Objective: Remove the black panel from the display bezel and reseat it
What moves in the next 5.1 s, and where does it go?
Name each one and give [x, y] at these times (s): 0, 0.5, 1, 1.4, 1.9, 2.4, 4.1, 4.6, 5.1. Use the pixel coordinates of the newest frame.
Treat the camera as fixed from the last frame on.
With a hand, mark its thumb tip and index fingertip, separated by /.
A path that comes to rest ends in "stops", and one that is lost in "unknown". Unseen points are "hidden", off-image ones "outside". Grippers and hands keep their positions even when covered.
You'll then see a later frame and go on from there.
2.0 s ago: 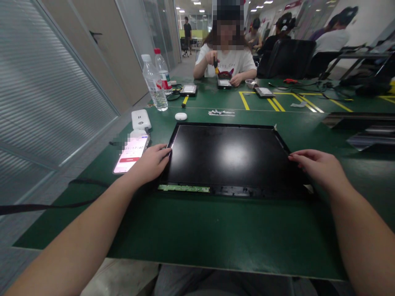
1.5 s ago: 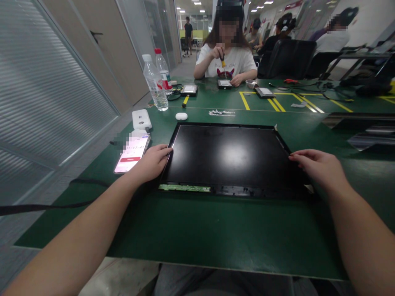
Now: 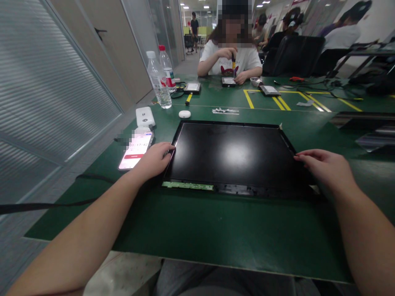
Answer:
black flat display panel: [235, 153] [235, 153] [235, 153] [235, 153] [232, 149] [230, 149] [230, 145] [240, 139] [262, 144]
left hand: [171, 154]/[176, 150] [171, 153]/[178, 150] [171, 153]/[170, 147] [171, 152]/[174, 151] [170, 146]/[175, 143] [178, 147]/[173, 138] [178, 148]/[173, 144] [177, 140]/[168, 135] [166, 133]/[171, 135]
right hand: [298, 158]/[297, 158] [298, 157]/[296, 158] [306, 155]/[303, 154] [296, 160]/[296, 158] [299, 162]/[296, 157] [298, 162]/[296, 157] [295, 154]/[296, 148] [316, 142]/[299, 143] [335, 148]/[320, 149]

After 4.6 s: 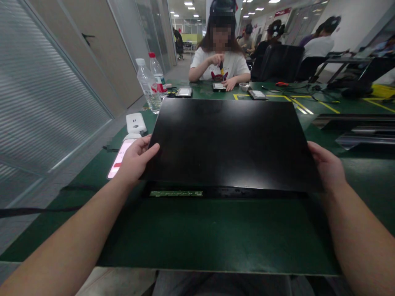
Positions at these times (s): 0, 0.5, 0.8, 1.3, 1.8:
black flat display panel: [230, 143] [250, 148] [299, 131] [322, 137] [324, 142]
left hand: [168, 147]/[159, 141] [157, 139]/[162, 142] [166, 156]/[161, 144] [162, 165]/[163, 146] [163, 165]/[167, 148]
right hand: [300, 143]/[285, 144] [316, 148]/[304, 149] [327, 144]/[316, 133] [336, 149]/[347, 147] [330, 156]/[340, 152]

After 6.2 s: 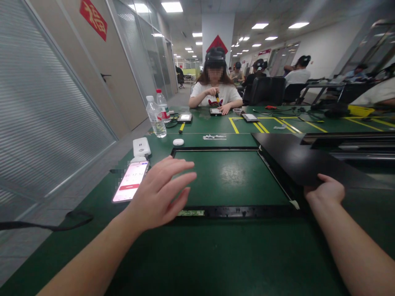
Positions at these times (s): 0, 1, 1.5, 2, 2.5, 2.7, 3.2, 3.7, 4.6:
black flat display panel: [314, 162] [310, 157] [308, 154] [266, 154] [226, 172] [211, 165] [213, 166] [211, 166] [218, 171]
left hand: [188, 184]/[194, 169] [173, 181]/[176, 173] [174, 180]/[175, 171] [160, 161]/[169, 160] [160, 169]/[166, 160] [153, 166]/[155, 155] [160, 167]/[163, 160] [159, 166]/[161, 158] [168, 172]/[170, 164]

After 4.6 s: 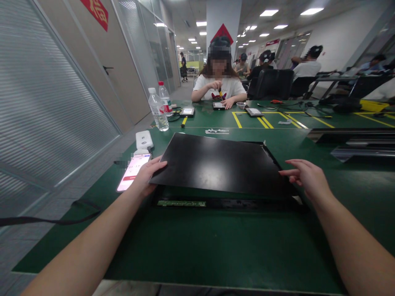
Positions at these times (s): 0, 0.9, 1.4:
left hand: [169, 164]/[172, 156] [175, 168]/[177, 161] [176, 169]/[175, 157]

